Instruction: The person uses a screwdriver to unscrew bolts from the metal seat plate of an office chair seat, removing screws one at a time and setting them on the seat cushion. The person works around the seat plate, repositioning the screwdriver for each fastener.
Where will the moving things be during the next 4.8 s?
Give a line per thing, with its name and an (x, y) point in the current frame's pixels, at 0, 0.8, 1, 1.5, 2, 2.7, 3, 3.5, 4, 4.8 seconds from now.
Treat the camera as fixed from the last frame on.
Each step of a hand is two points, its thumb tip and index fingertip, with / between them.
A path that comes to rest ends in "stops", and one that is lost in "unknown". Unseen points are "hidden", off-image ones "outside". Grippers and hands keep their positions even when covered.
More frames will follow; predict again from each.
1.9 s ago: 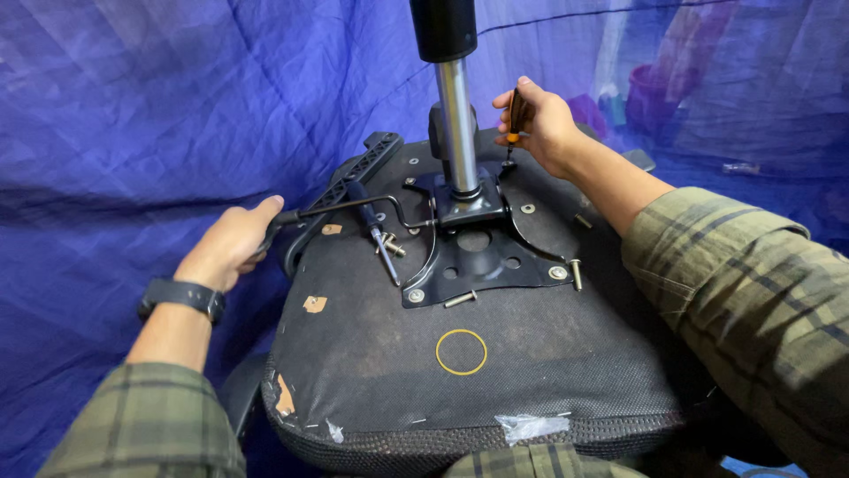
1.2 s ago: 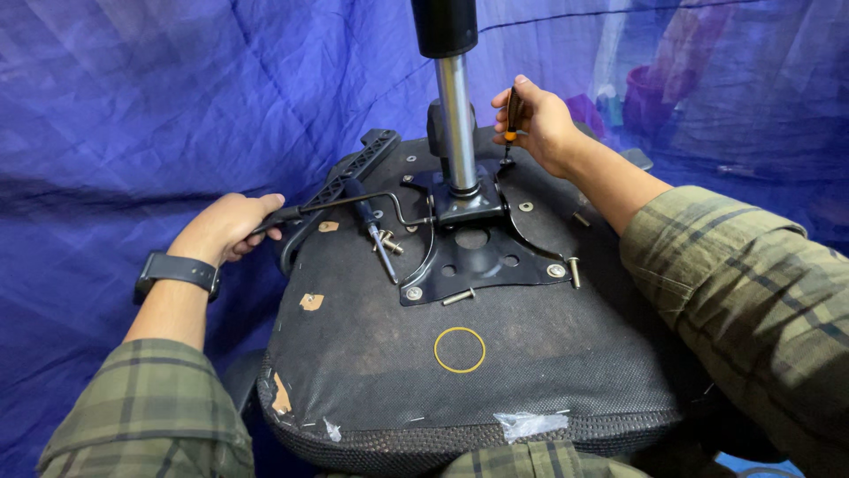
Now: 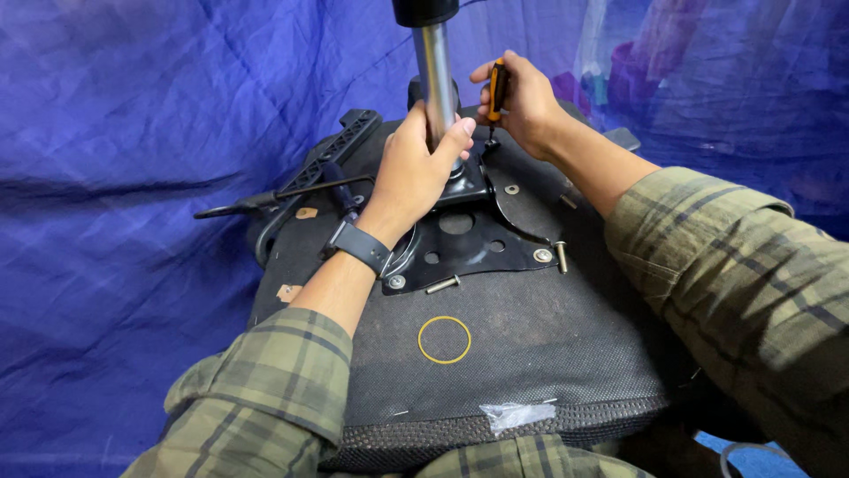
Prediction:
orange and black screwdriver: (496, 101) (495, 100) (495, 98) (503, 98) (502, 99) (501, 100) (495, 99) (498, 99) (489, 93) (519, 53)
left hand: (469, 122)/(457, 123) (472, 130)/(453, 130) (473, 130)/(453, 131) (474, 133)/(453, 132) (473, 133)/(450, 132) (472, 134)/(451, 131) (472, 135)/(448, 130) (471, 135)/(450, 131) (471, 137)/(451, 131) (466, 138)/(439, 117)
right hand: (508, 50)/(477, 78) (495, 54)/(490, 72) (484, 65)/(498, 71) (509, 54)/(497, 71) (516, 49)/(489, 72) (509, 51)/(489, 74) (485, 64)/(496, 77) (476, 77)/(496, 75) (467, 99)/(489, 80) (492, 29)/(532, 4)

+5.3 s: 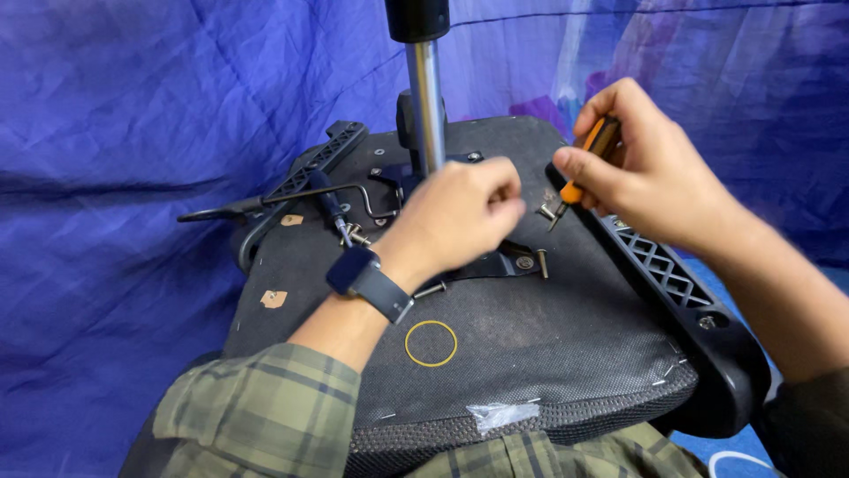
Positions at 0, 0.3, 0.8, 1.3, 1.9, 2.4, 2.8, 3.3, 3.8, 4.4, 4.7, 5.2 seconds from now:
orange and black screwdriver: (582, 170) (570, 194) (554, 213) (550, 215) (547, 216) (534, 217) (533, 213) (534, 214) (531, 218) stops
left hand: (516, 203)/(508, 201) (527, 266)/(528, 245) (518, 257)/(528, 251) (511, 256)/(525, 258) (511, 256)/(524, 256) (518, 264)/(517, 249) (531, 271)/(520, 246) (527, 268)/(511, 254) (530, 268)/(525, 236) (527, 271)/(511, 254) (527, 271)/(523, 242) (520, 266)/(517, 255)
right hand: (558, 156)/(584, 132) (549, 185)/(575, 155) (533, 214)/(552, 180) (528, 219)/(548, 186) (535, 212)/(542, 179) (520, 195)/(514, 186) (519, 190)/(526, 189) (544, 174)/(522, 194) (519, 173)/(503, 189) (506, 202)/(518, 188) (496, 208)/(519, 194) (517, 198)/(523, 191)

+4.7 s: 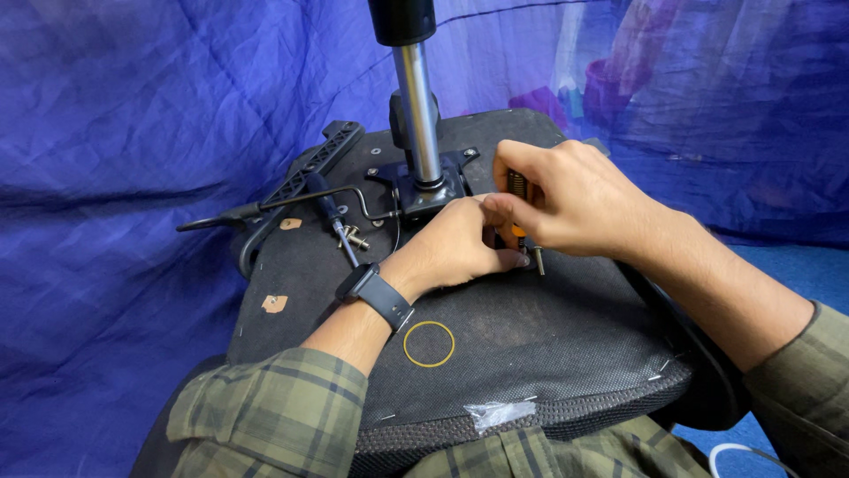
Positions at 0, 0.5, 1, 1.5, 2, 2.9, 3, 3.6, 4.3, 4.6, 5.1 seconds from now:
orange and black screwdriver: (517, 212) (520, 215) (519, 214) (575, 157) (668, 147) (645, 165) stops
left hand: (521, 265)/(517, 236) (514, 261)/(512, 250) (509, 261)/(509, 252) (510, 253)/(514, 250) (568, 232)/(575, 216) (584, 240)/(610, 219) stops
right hand: (487, 203)/(510, 188) (508, 192)/(514, 185) (493, 206)/(518, 193) (564, 150)/(579, 125) (653, 139)/(665, 111) (647, 164)/(633, 163) (651, 164)/(636, 162) (645, 161)/(634, 154) (634, 166)/(633, 148) (634, 172)/(643, 152) (639, 116)/(611, 130)

